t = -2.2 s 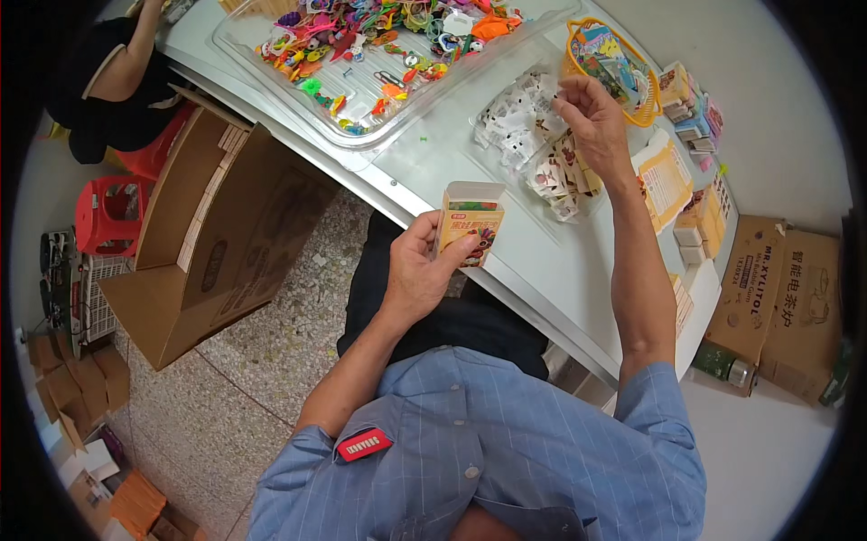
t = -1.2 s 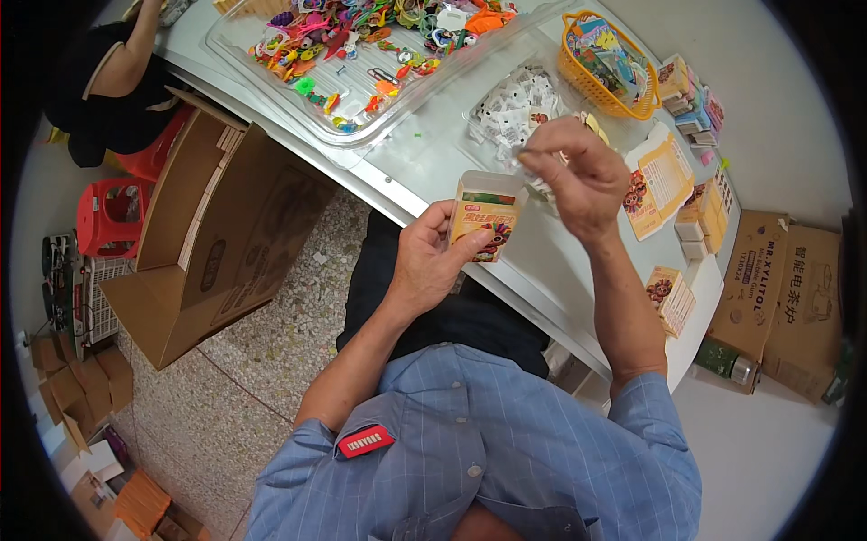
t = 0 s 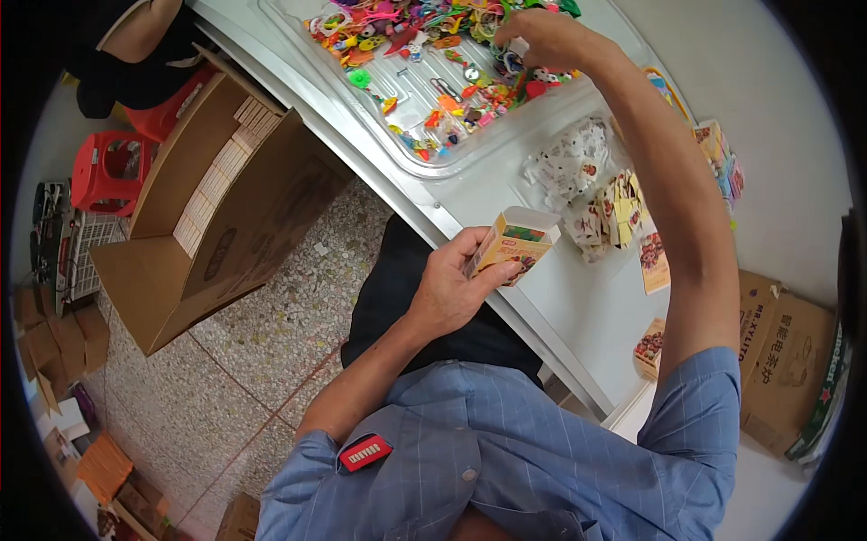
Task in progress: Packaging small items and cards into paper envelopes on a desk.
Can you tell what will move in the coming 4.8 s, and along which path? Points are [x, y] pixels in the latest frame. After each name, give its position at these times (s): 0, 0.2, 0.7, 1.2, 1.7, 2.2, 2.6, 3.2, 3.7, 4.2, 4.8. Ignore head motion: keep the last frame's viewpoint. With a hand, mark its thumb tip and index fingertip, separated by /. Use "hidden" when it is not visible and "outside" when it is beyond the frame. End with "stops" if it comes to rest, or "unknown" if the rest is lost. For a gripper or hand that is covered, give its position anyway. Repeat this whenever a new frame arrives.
yellow printed paper box: [515, 249] [476, 229] [476, 213] [507, 230] [528, 270] [553, 301] [562, 350] [534, 404] [534, 411] [530, 408] [531, 404]
blue and white plastic toy: hidden [513, 51] [516, 51] [534, 162] [536, 227] hidden hidden hidden hidden hidden hidden
left hand: [500, 265]/[494, 239] [491, 256]/[486, 230] [490, 236]/[486, 215] [503, 238]/[496, 214] [516, 266]/[510, 238] [526, 285]/[523, 258] [530, 343]/[535, 321] [523, 383]/[524, 388] [530, 388]/[530, 384] [519, 386]/[526, 377] [527, 385]/[531, 378]
right hand: [506, 58]/[488, 43] [518, 65]/[510, 54] [538, 47]/[537, 51] [560, 165]/[561, 155] [557, 231]/[556, 219] [579, 245]/[575, 231] [572, 323]/[551, 311] [543, 393]/[532, 382] [529, 393]/[522, 378] [524, 392]/[529, 380] [531, 391]/[530, 381]

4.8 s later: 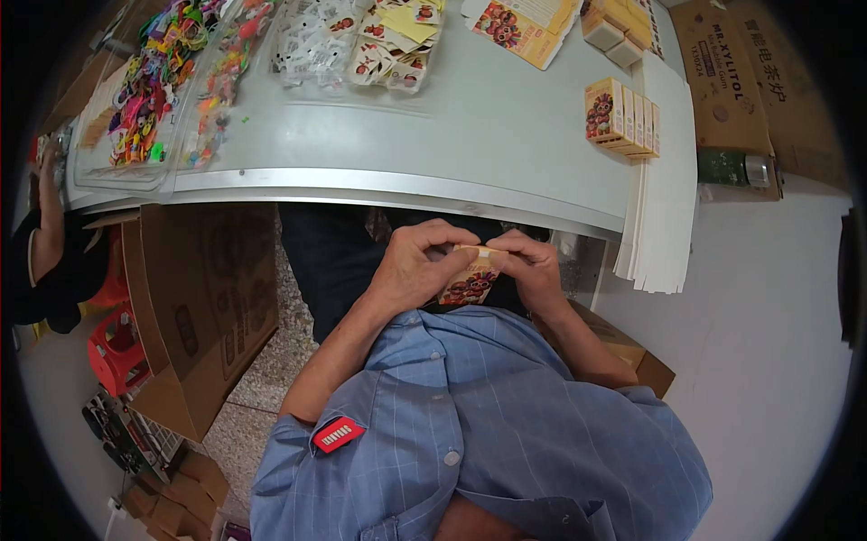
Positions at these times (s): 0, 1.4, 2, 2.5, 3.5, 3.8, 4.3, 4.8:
yellow printed paper box: [470, 276] [491, 218] [584, 89] [574, 91] stops
yellow printed paper box: [522, 22] [522, 22] [522, 22] [518, 4] [422, 197] [427, 214] [476, 266] [481, 276]
left hand: [473, 255]/[476, 245] [461, 206]/[458, 182] [462, 197]/[456, 176] [452, 187]/[448, 174] [415, 196]/[367, 155] [415, 225]/[386, 184] [458, 257]/[457, 243] [467, 268]/[472, 253]
right hand: [496, 260]/[488, 249] [511, 233]/[533, 184] [571, 78]/[595, 45] [518, 34]/[540, 2] [441, 203]/[426, 204] [452, 214]/[454, 165] [491, 255]/[495, 249] [503, 269]/[496, 251]

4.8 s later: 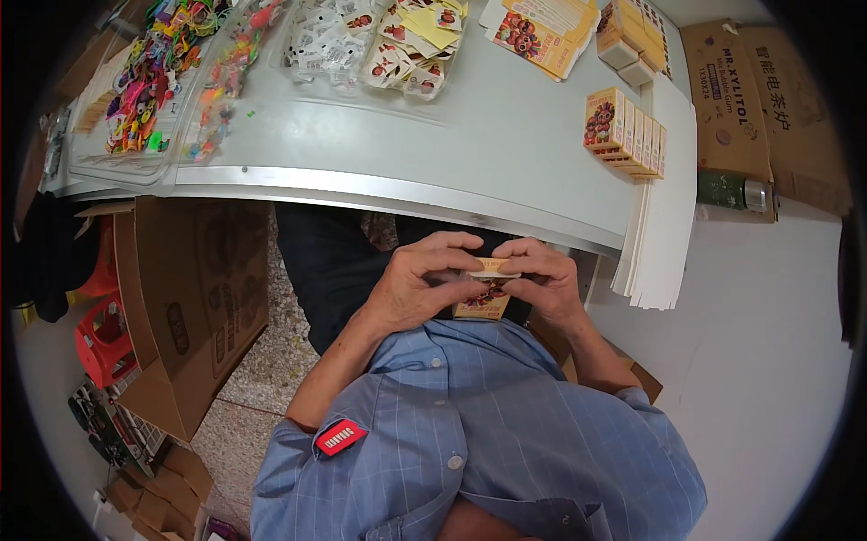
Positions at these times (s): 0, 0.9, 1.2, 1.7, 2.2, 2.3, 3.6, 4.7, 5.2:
yellow printed paper box: [485, 288] [478, 288] [475, 223] [427, 203] [394, 179] [380, 174] [389, 162] [396, 173] [386, 175]
green picture card: hidden hidden hidden hidden hidden hidden [404, 76] [400, 152] [389, 152]
green picture card: hidden hidden hidden hidden hidden hidden hidden [373, 80] [433, 2]
left hand: [472, 280]/[477, 265] [467, 279]/[471, 266] [422, 239]/[407, 192] [430, 233]/[424, 196] [404, 216]/[391, 183] [394, 210]/[377, 174] [402, 191]/[384, 157] [406, 194]/[394, 163] [397, 193]/[386, 164]
right hand: [506, 282]/[501, 264] [494, 289]/[490, 266] [495, 254]/[493, 233] [455, 156]/[442, 150] [442, 18]/[443, 3] outside [463, 35]/[455, 35] [435, 54]/[417, 60] [485, 11]/outside

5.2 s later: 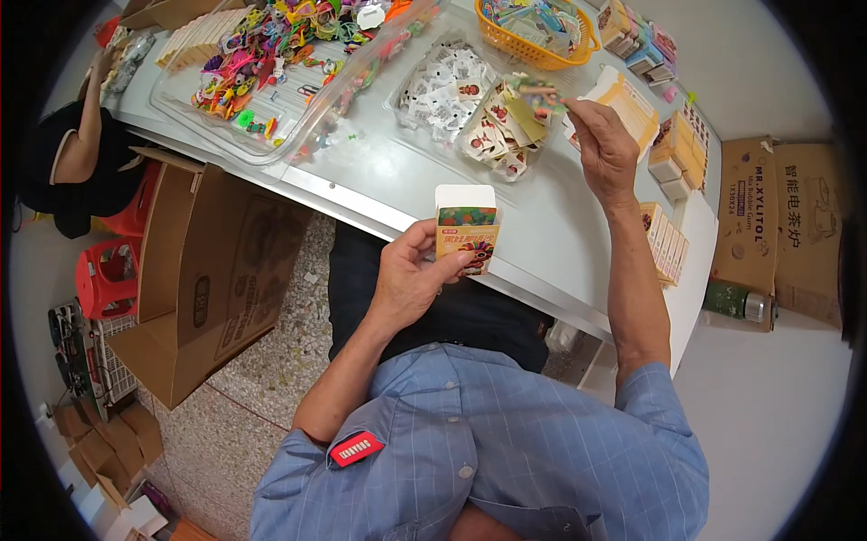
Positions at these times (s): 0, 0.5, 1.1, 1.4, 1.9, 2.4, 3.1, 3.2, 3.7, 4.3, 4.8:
yellow printed paper box: [466, 238] [463, 239] [460, 234] [458, 231] [457, 224] [445, 226] [443, 220] [443, 220] [440, 215] [470, 139] [481, 117]
green picture card: [467, 216] [464, 219] [461, 215] [458, 212] [458, 208] [445, 209] [444, 201] [443, 200] [438, 195] [469, 109] [483, 92]
small white packet: hidden hidden hidden hidden hidden hidden [462, 61] [463, 60] [466, 68] [498, 48] [528, 32]
left hand: [467, 254]/[460, 225] [464, 253]/[459, 227] [460, 252]/[452, 222] [459, 248]/[452, 218] [457, 245]/[450, 212] [446, 246]/[439, 216] [444, 238]/[436, 211] [444, 237]/[437, 210] [441, 233]/[431, 205] [462, 158]/[456, 128] [475, 132]/[467, 112]
right hand: [574, 117]/[570, 101] [569, 122]/[569, 104] [499, 109]/[506, 100] [526, 101]/[520, 94] [480, 137]/[476, 126] [456, 112]/[442, 94] [457, 71]/[461, 77] [460, 69]/[465, 76] [460, 76]/[470, 81] [478, 78]/[481, 78] [520, 42]/[521, 43]

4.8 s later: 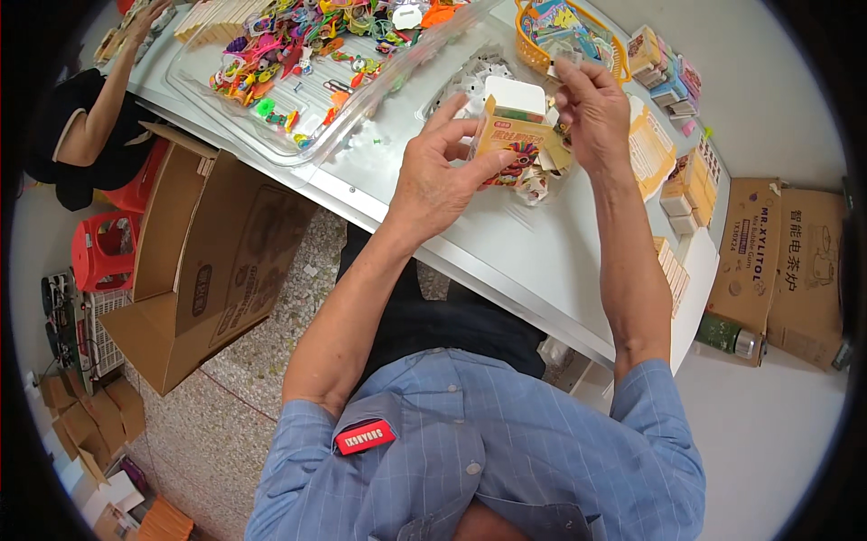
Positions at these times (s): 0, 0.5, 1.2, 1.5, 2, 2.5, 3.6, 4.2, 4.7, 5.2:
yellow printed paper box: [512, 139] [504, 153] [452, 172] [445, 164] [443, 173] [415, 173] [451, 202] [489, 329] [483, 348] [479, 354]
green picture card: [518, 115] [492, 133] [456, 159] [444, 148] [448, 158] hidden hidden [495, 327] [499, 338] hidden
small white packet: [568, 58] [516, 134] hidden hidden hidden hidden hidden hidden hidden hidden
white plastic toy: [406, 16] [406, 16] [417, 16] [421, 45] [434, 132] hidden hidden hidden hidden hidden
left hand: [505, 155]/[498, 132] [502, 179]/[498, 157] [445, 194]/[440, 169] [438, 184]/[433, 158] [438, 194]/[428, 165] [429, 197]/[420, 167] [448, 233]/[440, 198] [480, 348]/[486, 321] [483, 331]/[483, 337] [474, 336]/[481, 330]
right hand: [559, 67]/[559, 68] [529, 143]/[532, 128] [416, 21]/[422, 7] outside [451, 120]/[462, 116] [442, 141]/[428, 131] [476, 208]/[454, 177] [514, 328]/[503, 322] [511, 335]/[504, 324] [504, 349]/[501, 331]

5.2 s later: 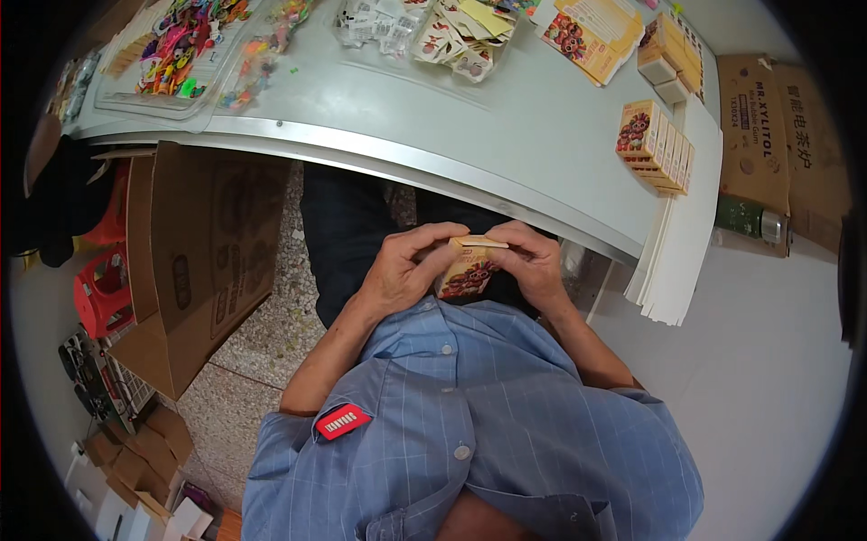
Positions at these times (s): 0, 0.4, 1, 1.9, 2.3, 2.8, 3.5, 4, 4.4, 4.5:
yellow printed paper box: [469, 268] [467, 268] [468, 268] [478, 235] [599, 152] [625, 120] stops
yellow printed paper box: [592, 31] [592, 31] [592, 31] [592, 31] [592, 31] [592, 31] [585, 29] [461, 201] stops
left hand: [452, 245]/[461, 237] [461, 250]/[467, 240] [466, 237]/[469, 234] [456, 220]/[459, 208] [531, 170]/[520, 129] [481, 172]/[472, 146] [484, 172]/[476, 150] [488, 255]/[506, 156] [472, 200]/[438, 147] [448, 208]/[417, 164]
right hand: [493, 255]/[486, 235] [494, 256]/[487, 242] [499, 239]/[492, 239] [494, 254]/[509, 202] [606, 140]/[610, 116] [625, 85]/[640, 60] [599, 45]/[616, 42] [492, 198]/[476, 192] [480, 209]/[459, 207] [479, 209]/[465, 192]

